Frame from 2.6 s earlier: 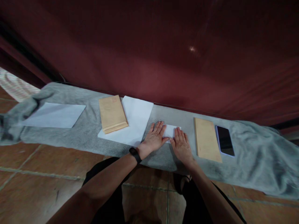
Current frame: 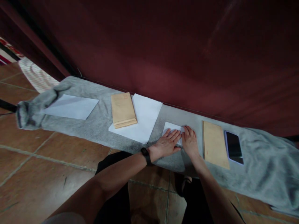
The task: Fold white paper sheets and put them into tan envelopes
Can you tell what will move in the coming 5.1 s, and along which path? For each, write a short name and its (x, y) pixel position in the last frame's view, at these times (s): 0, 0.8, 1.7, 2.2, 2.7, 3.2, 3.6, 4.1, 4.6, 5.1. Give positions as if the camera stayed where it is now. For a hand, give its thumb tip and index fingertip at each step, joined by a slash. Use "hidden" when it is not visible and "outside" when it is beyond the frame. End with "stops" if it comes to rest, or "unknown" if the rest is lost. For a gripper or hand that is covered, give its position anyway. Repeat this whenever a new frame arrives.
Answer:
left hand: (180, 149)/(181, 137) (179, 143)/(178, 131) (171, 136)/(172, 127) (168, 134)/(164, 124) (175, 134)/(176, 126) (172, 131)/(167, 122) (170, 129)/(167, 120) (172, 136)/(171, 126) (167, 134)/(164, 123) (170, 145)/(175, 134)
right hand: (183, 134)/(183, 127) (183, 133)/(182, 127) (174, 140)/(177, 133) (181, 141)/(187, 135) (179, 135)/(180, 129) (181, 136)/(187, 130) (183, 137)/(189, 130) (178, 141)/(182, 132) (181, 141)/(188, 133) (174, 146)/(178, 135)

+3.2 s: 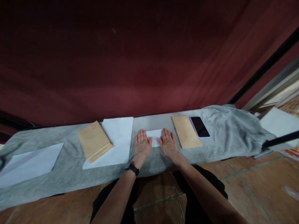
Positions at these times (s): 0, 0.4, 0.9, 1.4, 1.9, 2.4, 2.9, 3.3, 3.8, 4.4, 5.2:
left hand: (150, 138)/(143, 132) (147, 138)/(142, 131) (151, 143)/(147, 134) (146, 143)/(140, 135) (152, 151)/(153, 140) (149, 149)/(144, 139) (148, 147)/(142, 138) (157, 149)/(158, 138) (157, 146)/(155, 137) (158, 145)/(150, 135) (157, 145)/(152, 135)
right hand: (158, 139)/(162, 131) (160, 139)/(163, 131) (157, 145)/(158, 135) (159, 144)/(164, 133) (155, 151)/(155, 139) (158, 149)/(161, 137) (160, 147)/(162, 136) (155, 146)/(156, 136) (158, 142)/(162, 133) (161, 142)/(165, 132) (158, 143)/(159, 134)

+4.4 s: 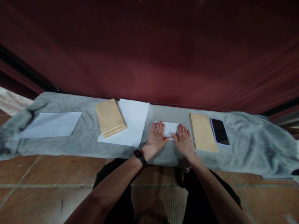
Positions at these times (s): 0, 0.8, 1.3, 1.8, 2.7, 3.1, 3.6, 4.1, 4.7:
folded white paper: (167, 130) (167, 129) (167, 129) (167, 131) (164, 132) (171, 122) (165, 131) stops
left hand: (170, 138)/(163, 125) (169, 137)/(165, 126) (169, 137)/(165, 126) (161, 130)/(158, 121) (158, 124)/(159, 124) (164, 128)/(165, 129) (159, 139)/(159, 139) (165, 138)/(167, 129) (160, 132)/(156, 123)
right hand: (173, 135)/(179, 127) (171, 136)/(173, 127) (172, 135)/(175, 126) (174, 134)/(178, 126) (175, 134)/(178, 125) (188, 124)/(180, 122) (178, 131)/(177, 126) (166, 137)/(167, 128) (170, 135)/(176, 127)

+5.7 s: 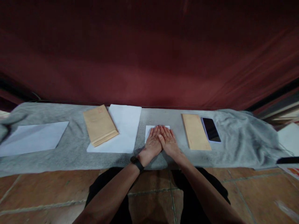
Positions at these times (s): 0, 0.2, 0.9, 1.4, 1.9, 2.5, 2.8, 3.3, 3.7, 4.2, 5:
left hand: (162, 139)/(163, 129) (162, 139)/(162, 129) (164, 140)/(161, 130) (162, 139)/(157, 128) (156, 137)/(149, 126) (167, 162)/(167, 150) (167, 163)/(167, 150) (166, 159)/(166, 145) (161, 149)/(158, 135) (157, 141)/(150, 129) (157, 140)/(151, 128)
right hand: (159, 136)/(160, 128) (162, 136)/(163, 128) (165, 136)/(168, 127) (167, 136)/(169, 127) (170, 136)/(171, 128) (158, 144)/(153, 140) (155, 141)/(151, 136) (158, 134)/(156, 129) (161, 134)/(161, 127) (163, 135)/(165, 126) (160, 144)/(161, 132)

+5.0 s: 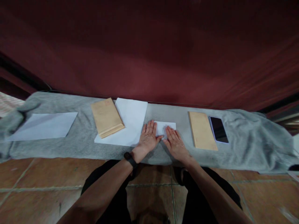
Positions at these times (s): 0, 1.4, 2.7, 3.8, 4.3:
folded white paper: (164, 130) (162, 140) (161, 139) (167, 135) (169, 134)
left hand: (162, 136)/(156, 124) (164, 139)/(164, 128) (169, 148)/(170, 137) (157, 135)/(158, 124) (155, 132)/(155, 121)
right hand: (165, 140)/(166, 128) (170, 136)/(176, 128) (175, 138)/(178, 129) (168, 133)/(173, 126) (171, 132)/(176, 125)

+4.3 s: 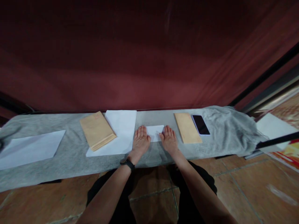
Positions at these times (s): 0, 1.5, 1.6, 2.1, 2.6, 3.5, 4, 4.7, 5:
tan envelope: (97, 129) (97, 129) (97, 129) (95, 125) (93, 120) (139, 118) (146, 126) (150, 136) (149, 135)
left hand: (147, 137)/(145, 127) (127, 128)/(119, 121) (113, 129)/(101, 124) unknown
right hand: (161, 134)/(165, 127) (158, 135)/(161, 127) (158, 135)/(161, 127) (158, 135)/(161, 127) (158, 134)/(160, 127) (158, 129)/(156, 130) (158, 130)/(155, 129) (163, 138)/(160, 137) (165, 136)/(163, 134)

